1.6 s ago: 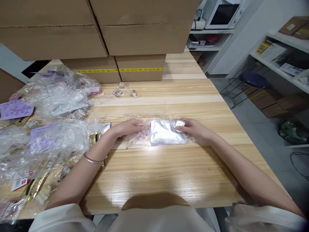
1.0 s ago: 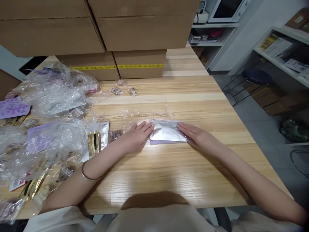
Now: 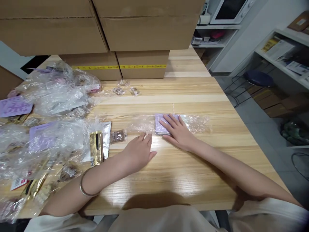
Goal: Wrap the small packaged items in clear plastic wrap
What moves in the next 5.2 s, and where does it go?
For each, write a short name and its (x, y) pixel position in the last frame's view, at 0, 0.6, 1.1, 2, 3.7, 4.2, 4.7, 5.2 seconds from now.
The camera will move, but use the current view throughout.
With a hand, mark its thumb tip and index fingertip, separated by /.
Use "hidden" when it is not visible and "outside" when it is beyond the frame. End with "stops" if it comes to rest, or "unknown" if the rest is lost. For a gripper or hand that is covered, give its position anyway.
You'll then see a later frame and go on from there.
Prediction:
silver and purple foil packet: (170, 124) (171, 123) (173, 124) (180, 77) hidden hidden hidden hidden
clear plastic wrap sheet: (162, 124) (178, 122) (178, 124) (179, 77) hidden hidden hidden hidden
clear plastic wrap sheet: hidden hidden hidden hidden (166, 111) (171, 112) (164, 123) (160, 127)
left hand: (157, 150)/(151, 141) (176, 144)/(170, 123) (175, 139)/(173, 123) (144, 111)/(147, 109) (161, 127)/(174, 112) (162, 119)/(169, 113) (164, 116)/(163, 112) (153, 111)/(148, 114)
right hand: (163, 136)/(158, 121) (174, 139)/(171, 139) (190, 126)/(186, 115) (183, 71)/(181, 75) unknown

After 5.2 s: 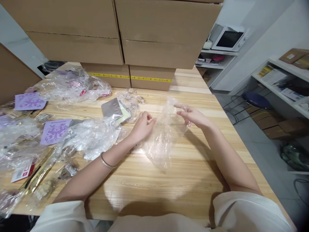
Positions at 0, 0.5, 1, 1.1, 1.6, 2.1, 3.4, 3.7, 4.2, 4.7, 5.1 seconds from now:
clear plastic wrap sheet: (165, 134) (177, 141) (171, 133) (174, 135) (168, 137) (169, 136) (169, 136) (169, 136) (169, 136) (169, 136) (175, 129)
small clear-wrapped candy: (141, 100) (141, 100) (141, 100) (141, 100) (141, 100) (141, 100) (149, 102) (156, 114) (168, 138) (165, 136) (165, 136)
small clear-wrapped candy: hidden hidden hidden hidden hidden hidden hidden hidden (181, 155) (174, 140) (175, 140)
left hand: (158, 119)/(153, 121) (153, 123)/(152, 127) (163, 149)/(160, 128) (163, 149)/(159, 128) (151, 119)/(146, 115) (142, 105)/(134, 96) (153, 103)/(151, 102) (189, 138)/(186, 137) (162, 147)/(167, 136) (157, 165)/(163, 160) (142, 148)/(145, 151)
right hand: (175, 114)/(171, 107) (189, 124)/(178, 107) (191, 131)/(184, 118) (195, 126)/(197, 111) (162, 137)/(161, 121) (162, 136)/(162, 121) (167, 129)/(167, 114) (192, 121)/(184, 112) (179, 159)/(173, 142) (178, 137)/(179, 134) (183, 170)/(169, 150)

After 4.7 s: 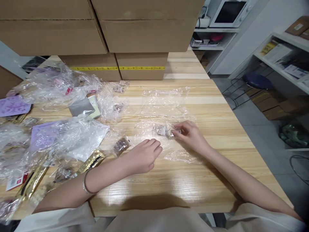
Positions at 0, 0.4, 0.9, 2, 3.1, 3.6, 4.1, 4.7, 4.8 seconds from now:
clear plastic wrap sheet: (167, 126) (168, 122) (164, 119) (164, 120) (165, 118) (166, 117) (164, 121) (161, 127) (164, 127)
small clear-wrapped candy: (160, 130) (160, 130) (160, 130) (161, 126) (160, 124) (158, 120) (158, 123) (158, 127) (158, 127)
small clear-wrapped candy: (170, 133) (171, 132) (171, 132) (173, 127) (172, 125) (170, 121) (170, 124) hidden hidden
left hand: (154, 160)/(159, 154) (136, 145)/(140, 147) (145, 117)/(145, 120) (145, 121)/(143, 126) (143, 120)/(147, 114) (144, 120)/(147, 121) (149, 132)/(153, 125) (154, 140)/(148, 141) (152, 138)/(145, 138)
right hand: (174, 130)/(175, 126) (179, 163)/(165, 144) (187, 123)/(187, 126) (189, 123)/(186, 126) (188, 123)/(189, 118) (189, 125)/(183, 121) (183, 134)/(177, 123) (173, 138)/(171, 122) (168, 144)/(164, 128)

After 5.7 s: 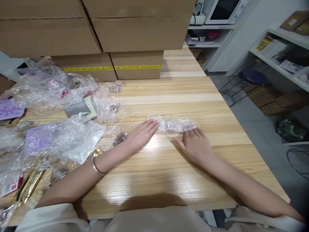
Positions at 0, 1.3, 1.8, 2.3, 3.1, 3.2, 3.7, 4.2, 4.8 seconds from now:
clear plastic wrap sheet: (171, 125) (162, 124) (156, 111) (164, 76) (164, 73) (164, 73) (164, 73) hidden hidden
clear plastic wrap sheet: (106, 103) (106, 103) (106, 103) (106, 103) (109, 102) (115, 102) (136, 113) (143, 110) (144, 106)
small clear-wrapped candy: (114, 108) (114, 108) (114, 108) (114, 108) (132, 113) (134, 114) (144, 117) (164, 98) (159, 99)
left hand: (154, 133)/(159, 124) (157, 132)/(162, 127) (149, 120)/(152, 114) (138, 115)/(139, 111) (125, 112)/(130, 105) (130, 110)/(132, 104) (134, 120)/(136, 111) (132, 112)/(124, 117) (146, 127)/(150, 125)
right hand: (173, 139)/(183, 134) (165, 140)/(160, 124) (166, 109)/(164, 107) (168, 78)/(170, 78) (161, 104)/(162, 96) (160, 104)/(162, 96) (153, 118)/(146, 105) (162, 103)/(157, 101) (169, 89)/(165, 103)

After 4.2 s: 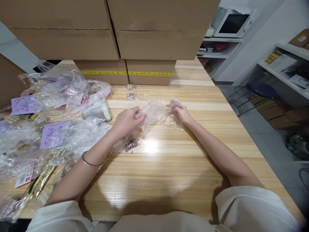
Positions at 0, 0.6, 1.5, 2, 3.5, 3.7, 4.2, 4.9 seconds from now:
clear plastic wrap sheet: (155, 115) (158, 111) (174, 140) (168, 145) (168, 153) (168, 153) (168, 153) (173, 130)
small clear-wrapped candy: (174, 104) (170, 105) (162, 106) (162, 106) (167, 136) (168, 136) stops
dark brown square packet: (131, 144) hidden hidden hidden hidden (132, 98) (160, 138) (156, 133)
left hand: (144, 115)/(137, 119) (159, 131)/(161, 130) (166, 143)/(166, 141) (154, 159)/(157, 130) unknown
right hand: (172, 109)/(166, 106) (182, 96)/(175, 109) (209, 136)/(211, 125) (173, 140)/(172, 122) (167, 133)/(169, 133) (168, 133)/(171, 131) (185, 173)/(184, 161) (210, 138)/(206, 140)

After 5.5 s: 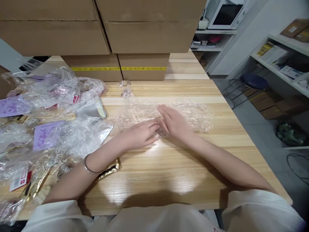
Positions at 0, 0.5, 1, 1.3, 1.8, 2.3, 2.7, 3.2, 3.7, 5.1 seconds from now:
clear plastic wrap sheet: (164, 118) (162, 117) (161, 113) (161, 117) (163, 118) (160, 121) (168, 120) (183, 120) (179, 118) (159, 119)
small clear-wrapped candy: (163, 130) (163, 130) (161, 117) (162, 120) (163, 120) (165, 120) hidden hidden hidden hidden
dark brown square packet: (151, 128) (151, 128) (148, 117) (151, 120) (152, 119) (155, 120) (156, 118) hidden hidden (157, 119)
small clear-wrapped candy: (127, 93) (127, 93) (127, 93) (127, 93) (127, 93) (127, 93) (127, 93) (127, 93) (127, 93) (140, 108)
left hand: (155, 136)/(160, 123) (135, 131)/(144, 120) unknown
right hand: (161, 119)/(156, 107) (179, 129)/(176, 113) (192, 117)/(191, 122) (192, 115)/(198, 119) (184, 126)/(175, 121) (188, 118)/(187, 117) (159, 136)/(155, 122) (162, 133)/(156, 128) (186, 118)/(183, 123) (163, 128)/(161, 116)

